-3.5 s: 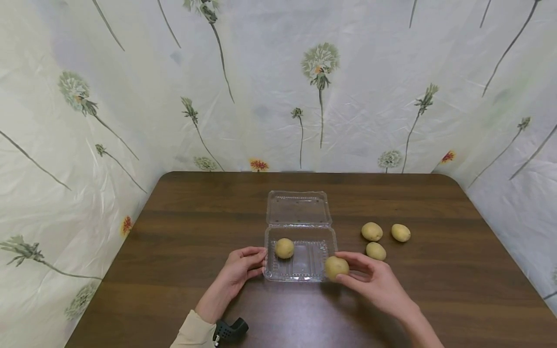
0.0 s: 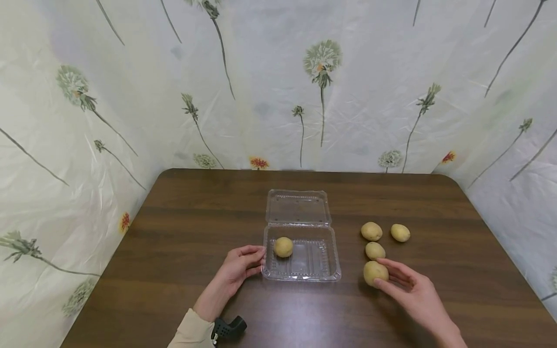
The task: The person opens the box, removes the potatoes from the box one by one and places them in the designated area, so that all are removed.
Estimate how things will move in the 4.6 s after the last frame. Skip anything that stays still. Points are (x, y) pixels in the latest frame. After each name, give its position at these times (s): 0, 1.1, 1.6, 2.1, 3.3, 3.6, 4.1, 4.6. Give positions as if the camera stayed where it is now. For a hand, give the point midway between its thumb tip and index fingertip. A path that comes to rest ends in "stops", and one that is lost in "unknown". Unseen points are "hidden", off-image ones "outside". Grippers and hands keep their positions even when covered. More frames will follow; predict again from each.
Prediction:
yellow potato: (375, 274) (386, 270) (392, 266) (398, 262) (401, 253) stops
right hand: (383, 266) (393, 262) (399, 257) (405, 254) (408, 244) stops

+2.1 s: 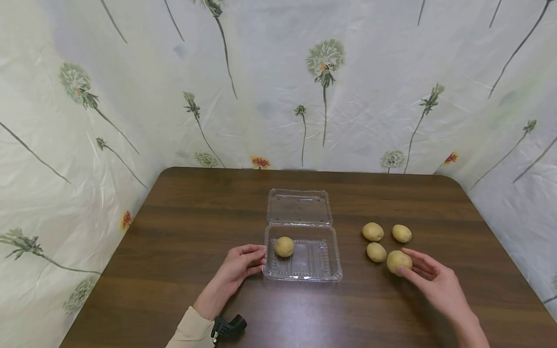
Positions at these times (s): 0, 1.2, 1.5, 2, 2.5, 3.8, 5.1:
yellow potato: (399, 263) (403, 254) stops
right hand: (407, 255) (410, 245) (409, 245) (408, 244) (411, 243) (423, 253) (390, 264)

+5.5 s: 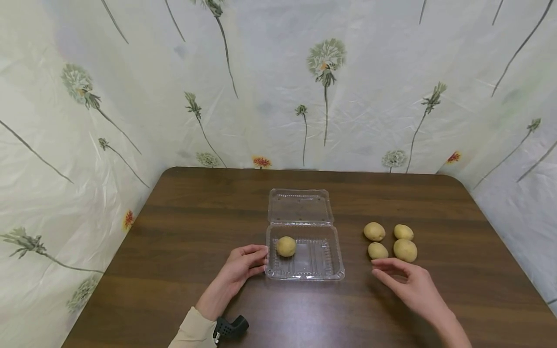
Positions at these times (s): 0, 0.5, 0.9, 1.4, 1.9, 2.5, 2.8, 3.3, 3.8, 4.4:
right hand: (380, 264) (373, 261) (365, 257) (353, 254) (341, 251) (328, 247) (317, 246) (305, 244) (300, 241) (296, 238)

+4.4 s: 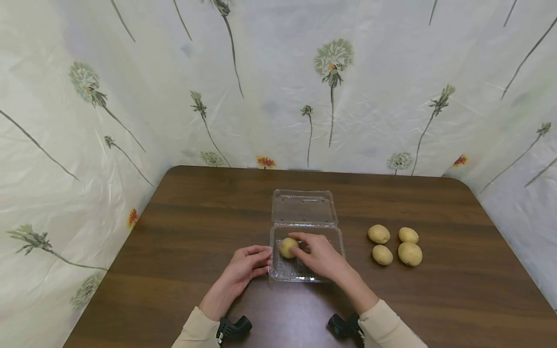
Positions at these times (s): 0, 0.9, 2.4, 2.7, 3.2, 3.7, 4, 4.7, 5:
yellow potato: (289, 247) (288, 253) (300, 256) (303, 257) (309, 256) (316, 258) (320, 259) (332, 260) (337, 260)
right hand: (300, 239) (295, 248) (306, 251) (310, 252) (316, 251) (323, 253) (329, 254) (339, 254) (343, 255)

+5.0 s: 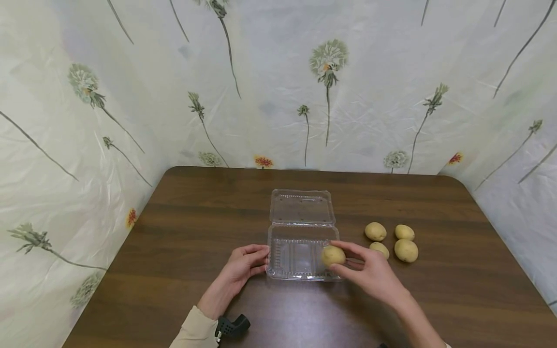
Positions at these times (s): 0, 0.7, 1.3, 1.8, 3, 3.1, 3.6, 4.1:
yellow potato: (333, 257) (338, 258) (343, 259) (350, 260) (367, 263) (370, 264) (374, 266) (379, 270)
right hand: (340, 252) (345, 254) (350, 254) (357, 254) (374, 257) (376, 257) (380, 259) (385, 263)

